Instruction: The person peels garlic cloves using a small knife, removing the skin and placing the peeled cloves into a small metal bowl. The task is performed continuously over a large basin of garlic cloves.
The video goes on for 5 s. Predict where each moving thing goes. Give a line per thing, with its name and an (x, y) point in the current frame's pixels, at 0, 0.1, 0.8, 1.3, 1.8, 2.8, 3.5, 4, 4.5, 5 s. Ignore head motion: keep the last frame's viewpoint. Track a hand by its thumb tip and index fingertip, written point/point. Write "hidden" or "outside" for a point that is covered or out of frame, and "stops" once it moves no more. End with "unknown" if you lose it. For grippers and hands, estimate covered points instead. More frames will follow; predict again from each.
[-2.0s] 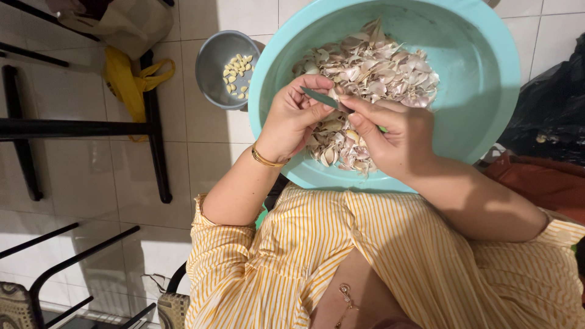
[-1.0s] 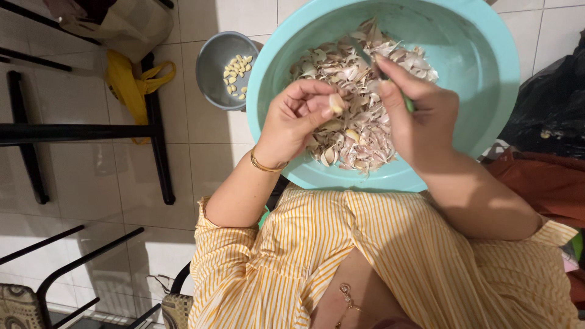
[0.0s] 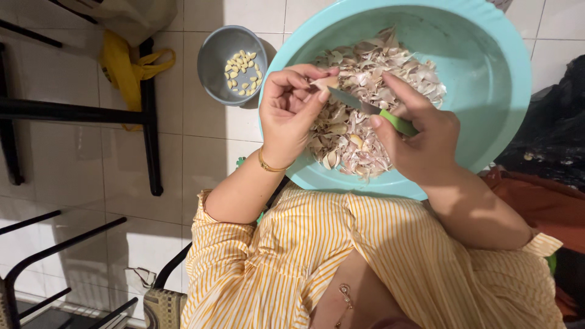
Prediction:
small knife with green handle: (378, 111) (379, 113) (377, 111) (378, 111) (374, 109) (375, 109) (373, 124) (393, 111) (398, 100) (408, 97)
garlic clove: (324, 84) (322, 84) (322, 86) (328, 89) (333, 93) (326, 97) (359, 130) (366, 124) (360, 122) (358, 117)
left hand: (324, 95)/(304, 85) (322, 95)/(300, 85) (323, 98)/(300, 82) (325, 99)/(296, 89) (327, 100)/(302, 87) (330, 105)/(309, 79) (365, 135)/(357, 99) (361, 132)/(357, 82) (360, 132)/(358, 89) (354, 126)/(358, 93)
right hand: (375, 117)/(390, 75) (377, 117)/(392, 76) (373, 115)/(389, 76) (375, 116)/(388, 80) (382, 117)/(369, 99) (385, 116)/(371, 100) (368, 129)/(369, 116) (379, 117)/(379, 112) (383, 107)/(384, 100) (392, 104)/(391, 90)

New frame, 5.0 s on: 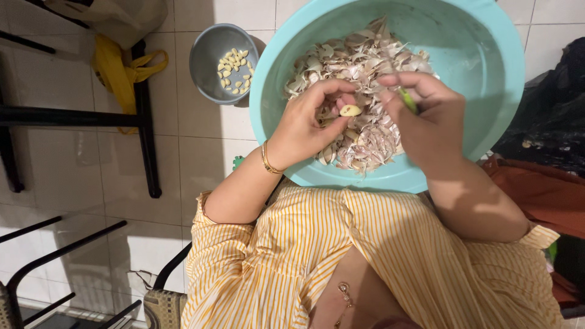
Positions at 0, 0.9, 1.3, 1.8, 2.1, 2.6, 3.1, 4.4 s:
small knife with green handle: (400, 89) (373, 110) (397, 87) (391, 88) (395, 89) (414, 80) (418, 79) (402, 93)
garlic clove: (350, 111) (346, 108) (319, 104) (173, 61) hidden hidden hidden hidden
left hand: (347, 120)/(350, 86) (348, 116)/(344, 68) (323, 111)/(321, 95) (178, 66)/(164, 51) (169, 59)/(154, 44) (281, 110)/(280, 95) (337, 162)/(350, 152) (353, 154)/(359, 147)
right hand: (384, 96)/(383, 82) (357, 115)/(357, 111) (379, 92)/(378, 98) (372, 96)/(374, 98) (378, 97)/(379, 98) (393, 85)/(394, 90) (396, 84)/(396, 86) (383, 99)/(383, 100)

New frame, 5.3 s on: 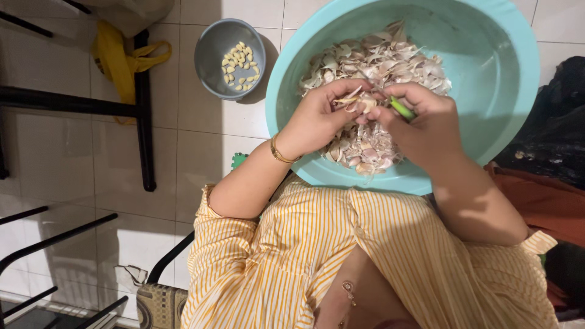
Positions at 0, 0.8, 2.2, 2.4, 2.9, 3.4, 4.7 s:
small knife with green handle: (391, 101) (387, 102) (375, 103) (374, 103) (372, 102) (373, 102) (379, 98)
left hand: (361, 107)/(372, 85) (363, 94)/(375, 89) (353, 102)/(361, 85) (353, 102)/(360, 86) (354, 102)/(360, 86) (356, 102)/(358, 95) (359, 109)/(362, 99)
right hand: (376, 112)/(377, 97) (377, 108)/(379, 89) (374, 109)/(369, 85) (373, 109)/(368, 84) (371, 108)/(368, 84) (371, 107)/(368, 85) (385, 106)/(383, 89)

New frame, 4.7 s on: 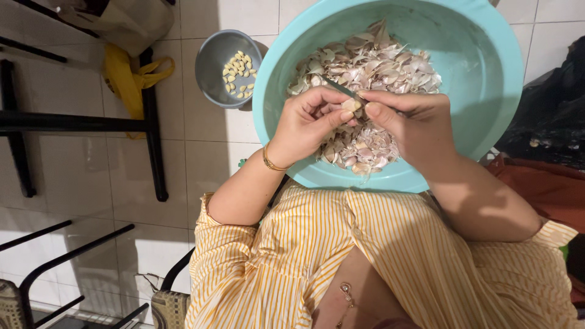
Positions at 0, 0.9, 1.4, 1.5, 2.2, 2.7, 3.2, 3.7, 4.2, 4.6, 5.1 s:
small knife with green handle: (365, 102) (361, 109) (374, 92) (391, 86) (367, 95) (359, 106) (355, 106) (362, 107) (356, 110) (357, 112) (361, 115)
garlic clove: (351, 106) (350, 113) (351, 112) (351, 116) (340, 91) (343, 90) (343, 89) (345, 92) (344, 94) stops
left hand: (346, 114)/(348, 103) (344, 115)/(344, 102) (347, 121)/(350, 99) (349, 127)/(354, 104) (332, 100)/(338, 75) (336, 103)/(342, 75) (334, 102)/(338, 78) (338, 104)/(341, 84) (335, 106)/(338, 85) (336, 107)/(341, 87) (332, 104)/(338, 87)
right hand: (371, 109)/(368, 93) (368, 116)/(363, 103) (386, 102)/(382, 85) (396, 94)/(392, 75) (370, 107)/(365, 82) (359, 117)/(351, 88) (358, 114)/(352, 93) (363, 117)/(358, 89) (359, 117)/(353, 95) (361, 117)/(355, 99) (359, 123)/(354, 93)

